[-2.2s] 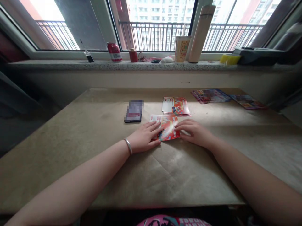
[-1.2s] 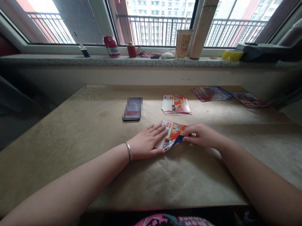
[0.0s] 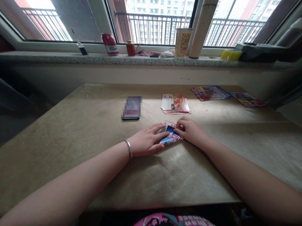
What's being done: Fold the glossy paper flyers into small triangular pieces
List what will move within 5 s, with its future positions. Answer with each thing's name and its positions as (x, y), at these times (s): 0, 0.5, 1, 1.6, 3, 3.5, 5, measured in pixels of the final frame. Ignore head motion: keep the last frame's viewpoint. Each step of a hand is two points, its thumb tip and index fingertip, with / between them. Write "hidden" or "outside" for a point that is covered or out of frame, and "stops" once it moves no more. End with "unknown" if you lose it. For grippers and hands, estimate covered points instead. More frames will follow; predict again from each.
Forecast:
left hand: (165, 147)/(169, 134) (164, 146)/(168, 131) (165, 140)/(165, 128) (154, 135)/(157, 130) (162, 129)/(161, 127) (162, 128)/(160, 130) (163, 126)/(164, 125)
right hand: (175, 129)/(177, 131) (175, 127)/(174, 126) (174, 130)/(173, 127) (174, 132)/(177, 133) (175, 126)/(177, 126) (175, 126)/(175, 124) (170, 126)/(172, 127)

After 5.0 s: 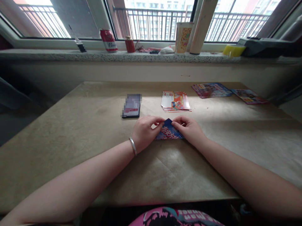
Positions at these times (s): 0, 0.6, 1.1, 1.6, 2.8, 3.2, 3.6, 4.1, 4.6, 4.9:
red and blue glossy flyer: (168, 131) (165, 128) (164, 127) (164, 129) (169, 128) (171, 125) stops
left hand: (163, 124)/(165, 123) (161, 122)/(162, 121) (160, 119)/(160, 118) (162, 122)/(162, 120) (161, 124)/(162, 122) (164, 130)/(167, 125) (166, 136)/(169, 126) (165, 136)/(170, 130) (165, 138)/(171, 132) (165, 140)/(171, 133)
right hand: (171, 123)/(172, 125) (172, 124)/(172, 124) (172, 124)/(170, 122) (170, 123)/(169, 123) (166, 119)/(166, 120) (167, 116)/(168, 116) stops

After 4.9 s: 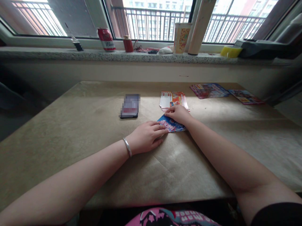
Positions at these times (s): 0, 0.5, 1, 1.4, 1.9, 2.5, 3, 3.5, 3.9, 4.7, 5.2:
left hand: (163, 140)/(169, 133) (162, 139)/(169, 133) (163, 138)/(169, 133) (163, 139)/(169, 132) (163, 139)/(168, 131) (162, 137)/(168, 131) (161, 137)/(168, 131) (162, 139)/(169, 130) (164, 141)/(171, 130) (157, 134)/(157, 133) (148, 134)/(149, 135)
right hand: (165, 114)/(166, 115) (169, 126)/(173, 123) (171, 130)/(170, 132) (173, 132)/(169, 134) (174, 130)/(171, 133) (184, 130)/(180, 132) (194, 129)/(189, 132) (195, 122)/(191, 123) (175, 131)/(171, 133) stops

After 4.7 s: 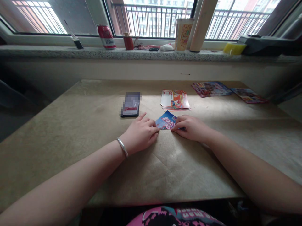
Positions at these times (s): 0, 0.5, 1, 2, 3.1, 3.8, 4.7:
left hand: (158, 134)/(159, 132) (149, 133)/(150, 134) (145, 132)/(141, 135) (154, 128)/(157, 122) (155, 127)/(159, 123) (158, 138)/(163, 129) (161, 131)/(162, 130)
right hand: (176, 131)/(172, 132) (176, 130)/(172, 132) (177, 131)/(173, 133) (187, 128)/(184, 128) (182, 121)/(181, 118) (179, 126)/(174, 123) (170, 128)/(168, 128)

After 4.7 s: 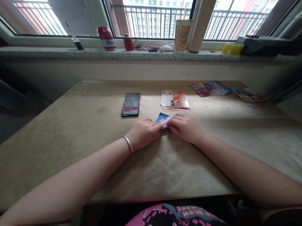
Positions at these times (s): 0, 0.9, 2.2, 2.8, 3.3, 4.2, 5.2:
left hand: (161, 130)/(161, 129) (161, 127)/(159, 129) (153, 119)/(152, 121) (160, 124)/(160, 125) (154, 123)/(154, 124) (144, 117)/(143, 119) (152, 122)/(150, 124)
right hand: (169, 127)/(167, 127) (172, 125)/(171, 126) (177, 120)/(177, 117) (169, 125)/(168, 126) (168, 125)/(167, 126) (183, 119)/(182, 120) (182, 120)/(181, 121)

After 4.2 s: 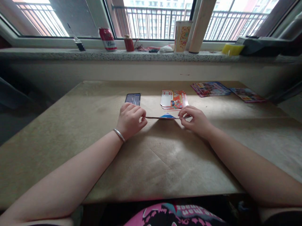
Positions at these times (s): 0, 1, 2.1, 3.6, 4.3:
red and blue glossy flyer: (166, 117) (162, 117) (160, 119) (161, 121) (165, 126)
left hand: (143, 116)/(143, 118) (152, 122)/(150, 124) (149, 125)/(146, 127) (152, 125)/(158, 116) (153, 128)/(162, 131)
right hand: (182, 119)/(181, 120) (182, 120)/(180, 121) (187, 116)/(185, 116) (179, 119)/(178, 119) (177, 120)/(177, 125)

